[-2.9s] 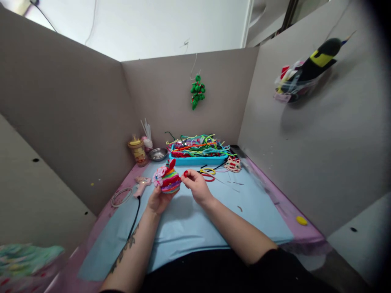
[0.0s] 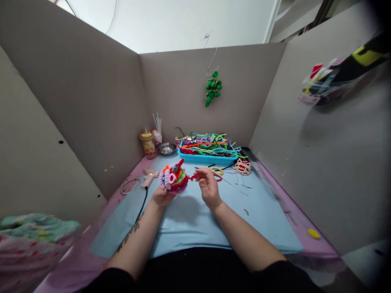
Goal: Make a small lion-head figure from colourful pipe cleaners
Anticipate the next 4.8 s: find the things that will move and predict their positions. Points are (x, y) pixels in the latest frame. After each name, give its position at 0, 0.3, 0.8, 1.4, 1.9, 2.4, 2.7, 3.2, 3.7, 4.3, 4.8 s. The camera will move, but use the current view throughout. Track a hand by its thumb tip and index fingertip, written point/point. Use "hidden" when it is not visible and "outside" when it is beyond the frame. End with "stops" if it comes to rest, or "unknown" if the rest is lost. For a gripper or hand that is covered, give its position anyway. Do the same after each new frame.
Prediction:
colourful pipe-cleaner lion head: (173, 178) (177, 174) (178, 172) (179, 173) (179, 173) (174, 171) (174, 174) (175, 175) (178, 175) stops
short curled red pipe cleaner: (194, 177) (193, 173) (194, 170) (196, 172) (197, 168) (186, 176) (190, 177) (198, 150) hidden hidden hidden
left hand: (166, 190)/(176, 167) (174, 185)/(178, 166) (175, 181)/(176, 167) (174, 179)/(181, 171) (178, 178)/(180, 167) (181, 178)/(165, 166) (180, 182)/(164, 168) (181, 179)/(163, 170) unknown
right hand: (201, 178)/(196, 171) (196, 175)/(194, 165) (195, 175)/(194, 164) (194, 176)/(194, 166) (198, 171)/(200, 170) (186, 178)/(189, 178) (190, 177)/(193, 177) (196, 153)/(195, 149) (195, 148)/(191, 147) (195, 138)/(191, 137) (190, 153)/(188, 152)

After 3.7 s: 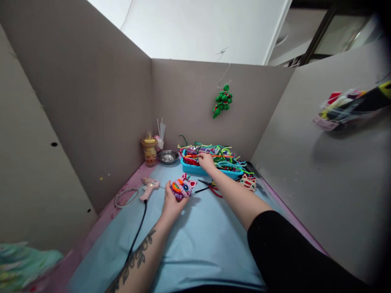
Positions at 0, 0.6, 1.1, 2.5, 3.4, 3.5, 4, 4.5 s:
colourful pipe-cleaner lion head: (180, 187) (183, 188) (182, 188) (182, 189) (182, 185) (179, 203) stops
long red pipe cleaner: hidden hidden hidden hidden (205, 191) (205, 196) (204, 220) (208, 228)
right hand: (200, 159)/(195, 157) (201, 148)/(196, 146) (195, 163)/(193, 162) (208, 155)/(206, 155) (208, 192)/(210, 193) (212, 203)/(214, 207) (226, 191)/(224, 189) (221, 195)/(218, 196)

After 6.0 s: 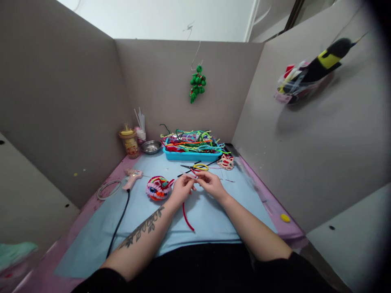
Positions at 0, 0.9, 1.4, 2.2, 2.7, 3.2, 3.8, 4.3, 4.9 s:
long red pipe cleaner: (184, 209) (184, 209) (185, 204) (208, 175) (212, 179) (208, 166) (201, 165) (200, 182) (197, 181)
left hand: (195, 181)/(196, 180) (197, 180)/(196, 181) (200, 183)/(197, 180) (198, 180)/(196, 180) (197, 180)/(197, 178) (195, 179)/(195, 180) (198, 179)/(195, 169) (199, 182)/(202, 181) (201, 181)/(200, 177)
right hand: (197, 180)/(195, 176) (197, 180)/(196, 178) (200, 178)/(196, 178) (199, 178)/(197, 178) (199, 178)/(197, 178) (197, 179)/(197, 181) (199, 178)/(198, 180) (203, 182)/(202, 183) (204, 175)/(200, 175)

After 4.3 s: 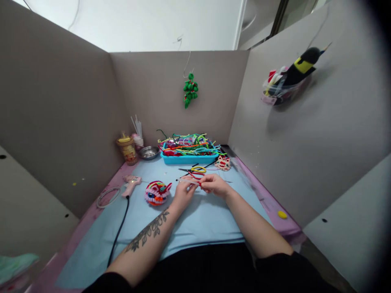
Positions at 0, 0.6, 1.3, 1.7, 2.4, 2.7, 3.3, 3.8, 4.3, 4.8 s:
long red pipe cleaner: (198, 184) (194, 184) (197, 189) (201, 189) (196, 170) (195, 174) (196, 177) (195, 177) (196, 181) (201, 170)
left hand: (197, 184)/(199, 183) (198, 183)/(198, 180) (195, 181)/(194, 179) (192, 178)/(192, 179) (190, 179)/(188, 169) (192, 183)/(196, 178) (193, 182)/(195, 181) (194, 179)/(194, 178) (194, 179)/(195, 175) (193, 179)/(195, 174)
right hand: (200, 185)/(200, 185) (201, 178)/(197, 177) (196, 181)/(196, 182) (193, 181)/(194, 183) (197, 182)/(198, 184) (200, 186)/(200, 187) (200, 178)/(198, 179) (201, 178)/(197, 179) (202, 178)/(203, 177) (204, 174)/(204, 174)

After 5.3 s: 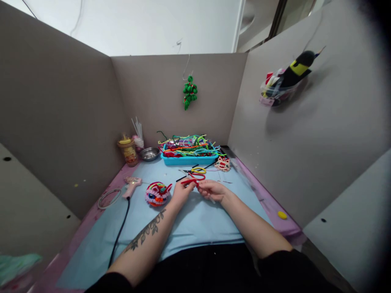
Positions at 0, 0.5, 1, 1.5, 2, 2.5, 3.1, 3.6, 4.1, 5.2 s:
long red pipe cleaner: (192, 181) (189, 172) (198, 170) (193, 179) (191, 177) (198, 173) (195, 177) (193, 179) (194, 179) (196, 181)
left hand: (196, 182)/(196, 182) (192, 179)/(192, 183) (192, 179)/(187, 172) (196, 183)/(193, 174) (193, 180)/(193, 179) (194, 182)/(194, 180) (197, 185)/(191, 174) (193, 181)/(194, 183) (192, 178)/(191, 188) (194, 184)/(196, 181)
right hand: (198, 187)/(198, 187) (196, 184)/(195, 185) (203, 176)/(203, 177) (204, 185)/(203, 187) (200, 182)/(201, 183) (202, 176)/(204, 178) (202, 182)/(203, 183) (199, 182)/(199, 184) (200, 182)/(196, 183) (200, 185)/(201, 185)

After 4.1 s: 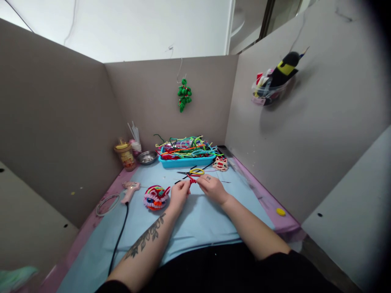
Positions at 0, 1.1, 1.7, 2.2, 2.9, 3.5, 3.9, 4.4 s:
left hand: (190, 180)/(190, 190) (192, 186)/(194, 182) (190, 184)/(191, 185) (192, 184)/(185, 184) (192, 183)/(186, 172) (190, 181)/(191, 189) (190, 179)/(192, 187) (193, 184)/(192, 178)
right hand: (198, 184)/(194, 184) (198, 186)/(199, 186) (198, 185)/(198, 186) (201, 181)/(196, 183) (204, 181)/(206, 181) (198, 184)/(199, 185) (201, 181)/(197, 184) (200, 183)/(202, 184)

